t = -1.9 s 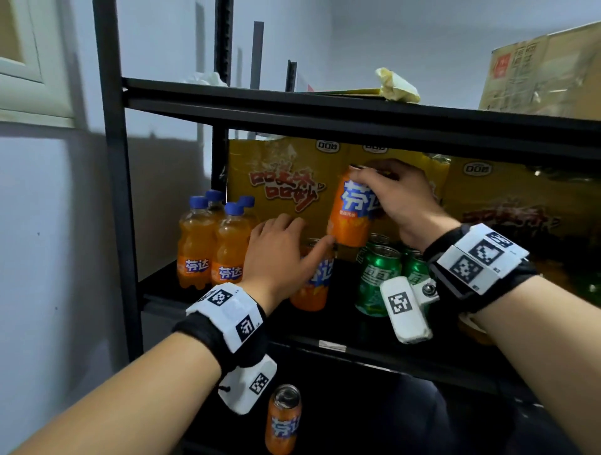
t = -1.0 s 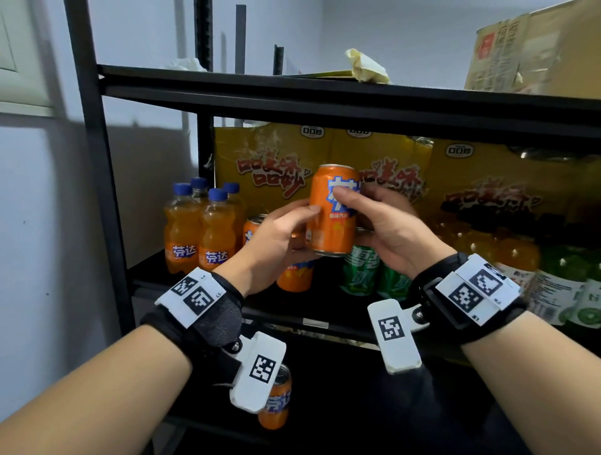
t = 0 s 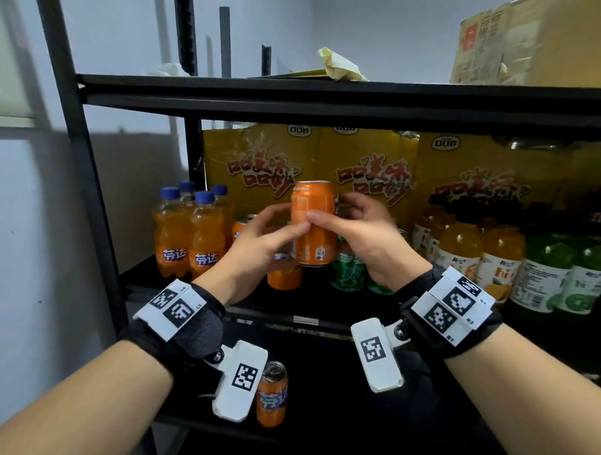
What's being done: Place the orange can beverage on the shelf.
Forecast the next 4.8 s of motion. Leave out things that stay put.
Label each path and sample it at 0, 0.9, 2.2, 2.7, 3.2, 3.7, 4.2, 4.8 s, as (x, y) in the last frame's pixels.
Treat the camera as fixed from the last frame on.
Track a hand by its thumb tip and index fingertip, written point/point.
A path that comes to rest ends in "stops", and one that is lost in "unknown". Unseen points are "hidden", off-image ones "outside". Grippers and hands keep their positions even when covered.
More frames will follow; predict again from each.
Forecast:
orange Fanta can: (314, 223) (311, 221) (314, 217) (318, 212) (319, 217) (319, 221) (316, 215) (330, 207)
left hand: (309, 225)/(303, 206) (308, 226)/(302, 211) (305, 230)/(300, 209) (310, 223)/(310, 215) (321, 231)/(319, 215) (300, 185)/(335, 224) (312, 196)/(322, 216) (327, 240)/(315, 189)
right hand: (309, 212)/(331, 193) (306, 207)/(316, 198) (311, 199)/(327, 188) (316, 194)/(325, 186) (319, 194)/(326, 191) (326, 177)/(324, 225) (326, 182)/(320, 195) (310, 243)/(329, 187)

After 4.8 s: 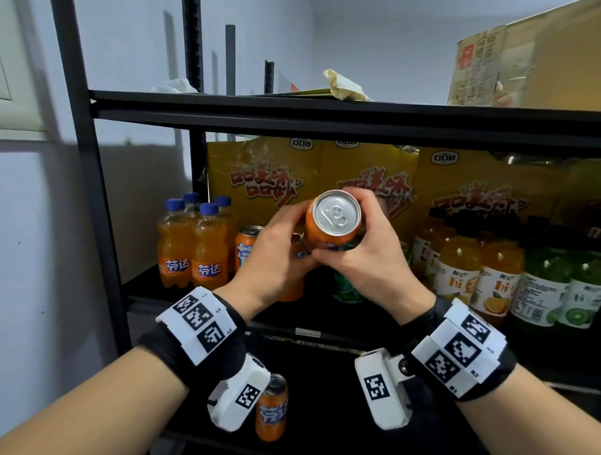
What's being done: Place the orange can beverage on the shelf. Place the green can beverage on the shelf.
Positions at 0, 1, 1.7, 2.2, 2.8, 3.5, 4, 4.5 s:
orange Fanta can: (333, 220) (281, 191) (273, 224) hidden hidden hidden hidden (261, 224)
orange Fanta can: (293, 284) (293, 284) (293, 284) (293, 284) (293, 284) (282, 249) (285, 247) (290, 243)
left hand: (330, 253)/(318, 202) (242, 222)/(244, 193) (257, 263)/(262, 232) (263, 265)/(261, 234) (260, 246)/(266, 218) (273, 258)/(273, 237) (276, 257)/(275, 233) (326, 269)/(322, 240)
right hand: (313, 256)/(333, 202) (262, 193)/(285, 167) (260, 226)/(265, 221) (250, 228)/(252, 230) (266, 229)/(277, 206) (289, 254)/(309, 232) (277, 258)/(291, 243) (333, 286)/(336, 282)

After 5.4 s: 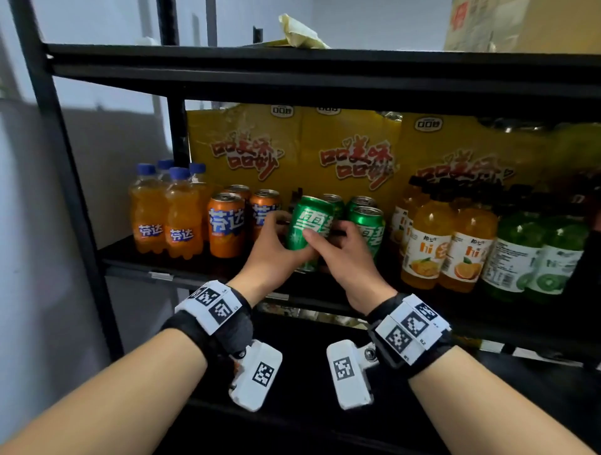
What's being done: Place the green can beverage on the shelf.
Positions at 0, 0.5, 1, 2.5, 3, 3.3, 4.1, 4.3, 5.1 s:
left hand: (317, 244)/(296, 218) (306, 242)/(298, 223) (297, 235)/(302, 225) (286, 233)/(289, 220) (284, 235)/(289, 219) (292, 232)/(292, 222) (295, 228)/(295, 220) (288, 232)/(292, 220) (287, 229)/(290, 224)
right hand: (304, 227)/(322, 221) (309, 236)/(307, 226) (305, 243)/(307, 227) (315, 234)/(310, 225) (317, 234)/(317, 228) (303, 240)/(308, 227) (302, 244)/(306, 227) (304, 244)/(315, 225) (306, 241)/(311, 225)

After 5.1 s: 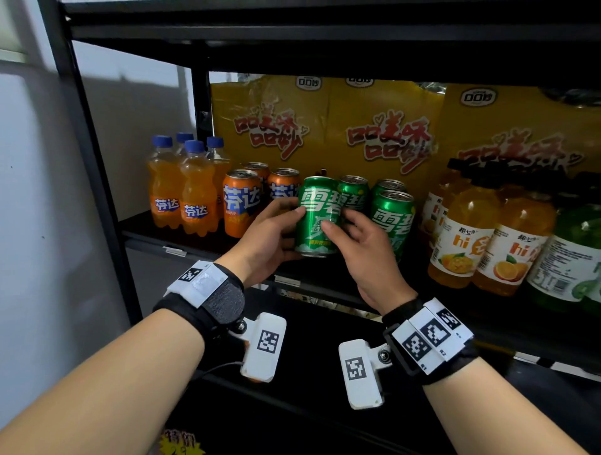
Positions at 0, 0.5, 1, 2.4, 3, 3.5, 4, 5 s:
green Sprite can: (318, 216) (316, 217) (307, 226) (325, 219) (315, 211) (311, 206) (300, 194) (300, 194)
green Sprite can: (352, 194) (352, 194) (352, 194) (352, 194) (352, 194) (343, 210) (354, 171) (321, 224)
left hand: (303, 210)/(307, 205) (307, 204)/(324, 211) (293, 184)/(318, 228) (339, 236)/(313, 182) (313, 226)/(309, 176) (307, 225)/(305, 172) (328, 191)/(307, 156) (322, 228)/(321, 212)
right hand: (322, 224)/(329, 207) (332, 220)/(330, 211) (336, 203)/(323, 240) (340, 204)/(344, 191) (348, 173)/(345, 148) (334, 202)/(343, 188) (339, 160)/(359, 127) (327, 222)/(343, 202)

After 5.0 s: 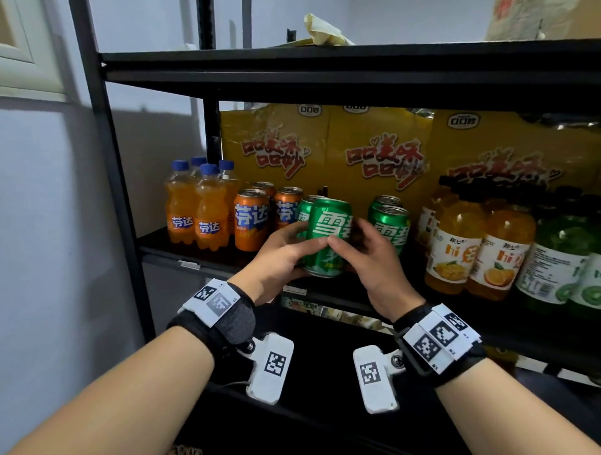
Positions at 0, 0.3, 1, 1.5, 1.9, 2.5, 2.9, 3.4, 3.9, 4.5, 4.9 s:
green Sprite can: (328, 236) (331, 236) (330, 228) (331, 228) (334, 233) (335, 229) (337, 226) (335, 227) (332, 231) (340, 230) (342, 243)
left hand: (326, 241)/(324, 227) (320, 239)/(326, 226) (321, 231)/(324, 226) (317, 234)/(319, 217) (325, 237)/(325, 221) (321, 232)/(326, 224) (327, 236)/(320, 214) (321, 234)/(321, 221) (331, 238)/(329, 225) (330, 232)/(331, 219) (337, 204)/(351, 242)
right hand: (331, 235)/(344, 217) (338, 238)/(341, 228) (339, 236)/(343, 228) (335, 242)/(341, 228) (339, 239)/(339, 229) (341, 235)/(342, 225) (345, 231)/(342, 225) (348, 228)/(342, 228) (352, 230)/(342, 229) (357, 227)/(346, 228) (364, 217)/(361, 258)

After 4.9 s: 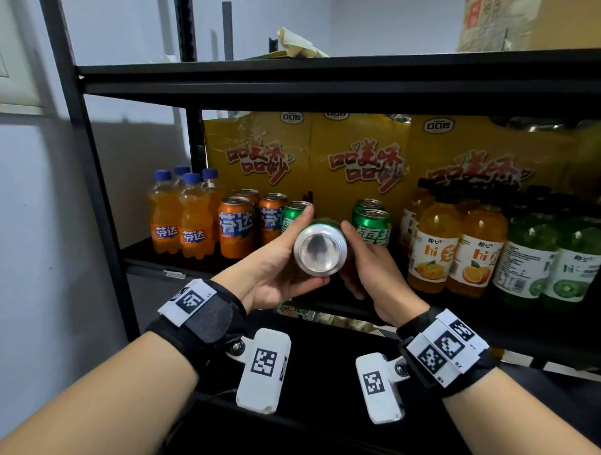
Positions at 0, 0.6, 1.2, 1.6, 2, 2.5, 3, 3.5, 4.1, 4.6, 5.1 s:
green Sprite can: (294, 217) (294, 217) (302, 228) (305, 233) (320, 228) (316, 215) (313, 201) (318, 203) stops
green Sprite can: (320, 248) (335, 242) (305, 235) (271, 244) (289, 242) (304, 232) stops
green Sprite can: (373, 230) (373, 230) (373, 230) (373, 230) (373, 230) (373, 230) (373, 230) (347, 239) (361, 239) (364, 230) (355, 234)
left hand: (316, 209)/(332, 247) (347, 255)/(336, 227) (319, 256)/(300, 206) (286, 256)/(272, 218) (301, 249)/(285, 209) (315, 242)/(301, 207) (311, 252)/(299, 228) (322, 276)/(319, 262) (358, 270)/(342, 234) (371, 256)/(358, 232) (353, 244)/(359, 231)
right hand: (345, 221)/(343, 262) (338, 222)/(339, 215) (293, 239)/(307, 204) (279, 200)/(296, 185) (291, 207)/(309, 200) (305, 203)/(313, 208) (309, 190)/(318, 191) (361, 242)/(382, 222) (353, 249)/(381, 233) (366, 238)/(367, 228) (372, 241)/(372, 234)

